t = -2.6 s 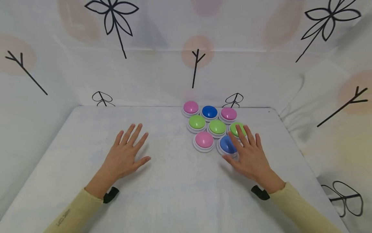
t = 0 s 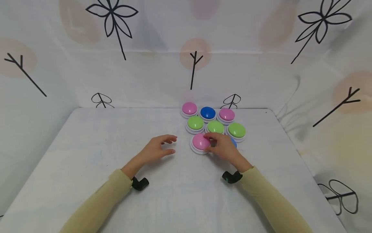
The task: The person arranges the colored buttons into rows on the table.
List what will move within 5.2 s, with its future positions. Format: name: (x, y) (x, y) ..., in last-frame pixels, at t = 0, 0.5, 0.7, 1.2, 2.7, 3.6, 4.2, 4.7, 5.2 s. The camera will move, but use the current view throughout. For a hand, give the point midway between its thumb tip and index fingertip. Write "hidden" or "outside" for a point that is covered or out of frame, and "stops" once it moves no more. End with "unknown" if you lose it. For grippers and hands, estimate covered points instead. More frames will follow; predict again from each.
pink button with white base: (201, 143) (200, 143) (199, 143) (193, 145) (154, 148) (141, 148) stops
left hand: (181, 145) (195, 143) (197, 144) (193, 144) (156, 146) (146, 146) (147, 146) (159, 139) (179, 129)
right hand: (210, 143) (210, 144) (209, 144) (202, 145) (163, 147) (150, 147) (153, 147) (165, 140) (194, 123)

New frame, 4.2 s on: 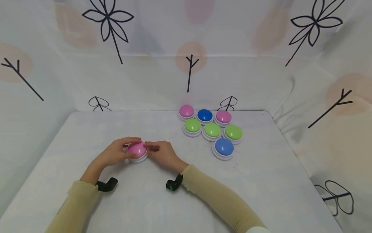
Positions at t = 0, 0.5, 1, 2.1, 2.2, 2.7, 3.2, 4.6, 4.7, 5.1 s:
green button with white base: (192, 126) (192, 126) (192, 126) (192, 126) (192, 126) (192, 127) (191, 129) (184, 139) (183, 140) (179, 143)
left hand: (144, 149) (156, 141) (175, 132) (193, 125) (194, 126) (195, 126) (193, 128) (184, 137) (184, 138) (179, 141)
right hand: (150, 150) (162, 143) (191, 125) (201, 125) (201, 125) (200, 127) (198, 129) (190, 139) (190, 140) (186, 143)

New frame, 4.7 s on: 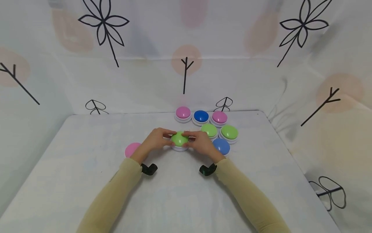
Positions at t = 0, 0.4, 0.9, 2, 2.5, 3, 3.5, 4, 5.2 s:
green button with white base: (180, 140) (176, 144) (170, 147) (161, 151) stops
left hand: (180, 139) (176, 142) (170, 145) (161, 149) (161, 150) (161, 150) (165, 146) (180, 143) (215, 140)
right hand: (187, 140) (183, 144) (178, 147) (169, 151) (167, 151) (169, 150) (172, 149) (187, 141) (226, 140)

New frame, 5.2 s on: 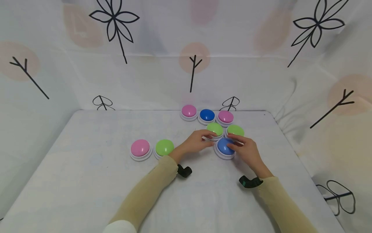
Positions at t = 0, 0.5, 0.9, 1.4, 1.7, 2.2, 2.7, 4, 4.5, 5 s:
light blue button with white base: (226, 148) (225, 149) (225, 148) (226, 148) (226, 148) (226, 148) (226, 149) (205, 149) (195, 148) (187, 150)
left hand: (221, 140) (226, 146) (228, 146) (228, 147) (228, 146) (229, 146) (229, 146) (207, 146) (197, 146) (189, 148)
right hand: (233, 140) (234, 143) (234, 144) (233, 147) (234, 148) (234, 147) (234, 149) (212, 148) (202, 148) (195, 150)

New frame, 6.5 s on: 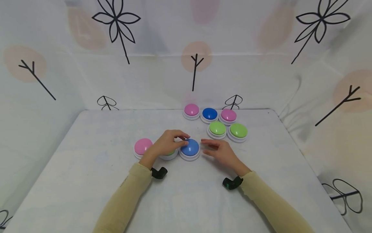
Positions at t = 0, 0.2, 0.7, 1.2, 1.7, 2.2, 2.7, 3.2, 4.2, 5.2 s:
green button with white base: (217, 130) (217, 130) (217, 130) (217, 130) (217, 130) (217, 130) (216, 129) (215, 130) (217, 133) (219, 138)
left hand: (194, 141) (199, 139) (217, 130) (223, 127) (222, 128) (221, 129) (221, 130) (219, 129) (220, 130) (223, 134)
right hand: (207, 148) (213, 147) (228, 136) (228, 130) (225, 129) (225, 130) (224, 130) (222, 131) (224, 133) (228, 138)

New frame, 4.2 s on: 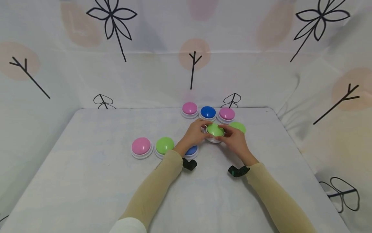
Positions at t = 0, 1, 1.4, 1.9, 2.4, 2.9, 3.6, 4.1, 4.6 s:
green button with white base: (215, 132) (217, 137) (218, 138) (216, 141) (212, 145) (210, 148) stops
left hand: (218, 129) (221, 133) (222, 135) (219, 139) (215, 143) (213, 145) (213, 146) (220, 141) (239, 134)
right hand: (223, 132) (227, 136) (227, 138) (225, 141) (221, 145) (219, 148) (219, 148) (226, 142) (245, 131)

